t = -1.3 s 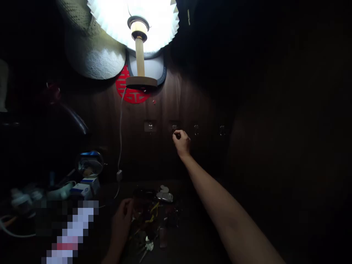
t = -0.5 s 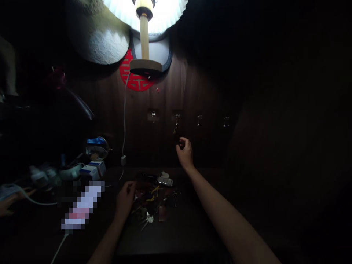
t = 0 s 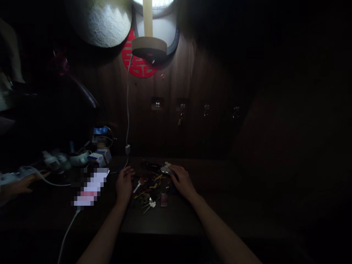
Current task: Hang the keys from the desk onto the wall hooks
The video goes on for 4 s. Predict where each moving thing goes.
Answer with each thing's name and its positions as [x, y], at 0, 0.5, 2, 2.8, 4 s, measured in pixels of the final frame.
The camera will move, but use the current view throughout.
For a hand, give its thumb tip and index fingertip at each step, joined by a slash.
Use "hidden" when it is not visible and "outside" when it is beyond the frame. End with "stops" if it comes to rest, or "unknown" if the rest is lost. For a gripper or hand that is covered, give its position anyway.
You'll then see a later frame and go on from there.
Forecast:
small dark key set: hidden hidden hidden [176, 189] [171, 178]
keychain with silver-white oblong fob: [166, 170] [167, 169] [192, 165] stops
keys with yellow and red cords: [147, 185] [147, 185] [150, 178] [141, 186] [141, 187]
left hand: [130, 171]/[131, 167] [135, 173]/[137, 169] [147, 178]/[148, 178] [134, 173]/[134, 168] [169, 176]/[170, 174]
right hand: [172, 174]/[167, 168] [172, 175]/[166, 171] [197, 170]/[194, 167] [176, 181]/[173, 181] [174, 174]/[173, 170]

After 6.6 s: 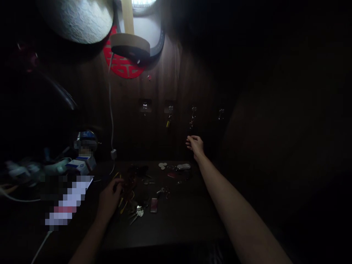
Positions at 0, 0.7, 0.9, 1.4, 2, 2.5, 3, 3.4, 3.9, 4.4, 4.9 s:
left hand: [121, 183]/[124, 182] [122, 186]/[125, 184] [113, 184]/[118, 181] [124, 186]/[128, 179] [117, 184]/[114, 179] [118, 184]/[121, 182] [119, 182]/[120, 183] [121, 186]/[127, 183] [113, 185]/[116, 187] [113, 184]/[112, 185] [142, 190]/[144, 189]
right hand: [188, 136]/[191, 137] [166, 181]/[161, 179] [153, 198]/[146, 190] [154, 193]/[150, 192] [157, 187]/[154, 190] [158, 186]/[156, 189] [159, 185]/[157, 189] [159, 185]/[157, 189] [161, 182]/[159, 187] [166, 179]/[162, 186] [153, 191]/[149, 187]

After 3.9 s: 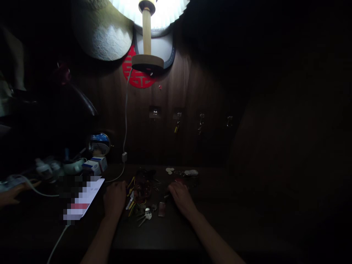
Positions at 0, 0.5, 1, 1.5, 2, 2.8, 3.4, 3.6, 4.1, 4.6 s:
key with blue fob: hidden hidden hidden [164, 199] [194, 172] [207, 128] [202, 131] stops
left hand: [123, 185]/[125, 188] [123, 185]/[122, 186] [151, 192]/[153, 191] [157, 194]/[160, 192] [123, 181]/[124, 180] [133, 181]/[134, 182] stops
right hand: [169, 186]/[166, 191] [173, 183]/[170, 190] [162, 193]/[158, 190] [162, 192]/[163, 194] [192, 166]/[193, 166] [206, 122]/[206, 122] [200, 133]/[201, 131] [199, 141]/[200, 140] [191, 167]/[190, 167] [198, 179]/[196, 177]

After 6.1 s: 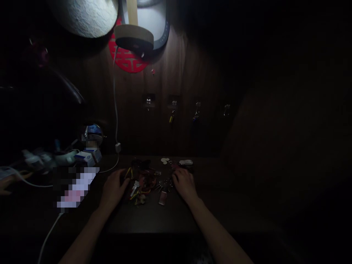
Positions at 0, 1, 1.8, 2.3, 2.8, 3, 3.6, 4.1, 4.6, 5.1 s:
keychain with pink rectangular tag: [163, 197] [163, 197] [163, 197] [171, 180] [179, 170] [183, 167] [183, 169] [186, 171] [181, 184] [205, 132]
keys with yellow and red cords: [139, 186] [144, 180] [135, 185] stops
bunch of silver keys: [163, 185] [163, 183] [163, 183] [163, 183] hidden hidden hidden [168, 179] [166, 184] [164, 184]
left hand: [128, 177]/[127, 171] [147, 183]/[147, 185] [125, 172]/[124, 169] [124, 172]/[123, 166] [174, 184]/[175, 173] [173, 180]/[173, 179] [169, 170]/[168, 169] [169, 172]/[167, 173] [171, 172]/[172, 167] [122, 174]/[123, 171]
right hand: [174, 175]/[171, 175] [176, 176]/[173, 172] [165, 201]/[159, 192] [168, 176]/[166, 179] [183, 164]/[178, 167] [186, 162]/[182, 164] [185, 164]/[182, 167] [189, 164]/[184, 166] [174, 173]/[172, 175] [204, 125]/[205, 127]

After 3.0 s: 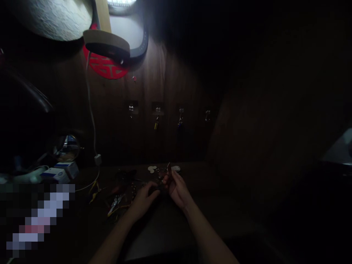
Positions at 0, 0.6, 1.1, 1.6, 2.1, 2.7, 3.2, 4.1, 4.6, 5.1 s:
keychain with pink rectangular tag: [166, 179] [165, 180] [167, 181] [163, 196] [185, 140] [180, 133] [179, 145] stops
bunch of silver keys: hidden hidden [155, 190] [152, 196] stops
left hand: [159, 191]/[160, 190] [154, 181]/[154, 180] [155, 184]/[153, 184] [156, 184]/[157, 177] [101, 191]/[103, 187] [104, 192]/[108, 189] [105, 193]/[109, 191] [110, 196]/[112, 190] [114, 195]/[119, 190] [101, 196]/[108, 187]
right hand: [172, 171]/[168, 173] [171, 172]/[168, 176] [175, 172]/[170, 174] [159, 184]/[158, 186] [187, 131]/[189, 133] [181, 125]/[183, 125] [182, 141]/[180, 142] [185, 173]/[184, 172] [178, 179]/[172, 179] [180, 178]/[175, 178]

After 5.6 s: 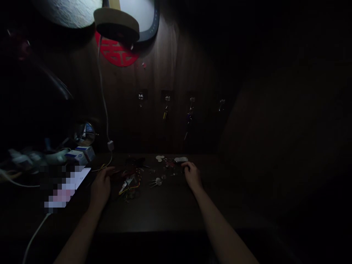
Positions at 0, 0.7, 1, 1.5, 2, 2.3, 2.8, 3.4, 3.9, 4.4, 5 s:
keys with dark red fob: [170, 164] [170, 164] [170, 164] [179, 171] [176, 176] [176, 177] [190, 161] [171, 165] [163, 170] [173, 161] [195, 122]
left hand: [108, 175]/[115, 168] [157, 178]/[159, 170] [156, 179]/[157, 177] [151, 177]/[154, 176] [150, 178]/[154, 177] [150, 177]/[152, 177] [149, 174]/[153, 170] [153, 174]/[154, 173] [156, 168]/[158, 170] [148, 168]/[150, 166] [126, 175]/[127, 173]
right hand: [186, 168]/[181, 167] [191, 166]/[187, 164] [185, 169]/[178, 163] [184, 173]/[175, 174] [180, 169]/[175, 172] [179, 175]/[176, 172] [186, 160]/[188, 161] [173, 160]/[172, 162] [170, 168]/[167, 171] [177, 156]/[176, 159] [198, 111]/[199, 113]

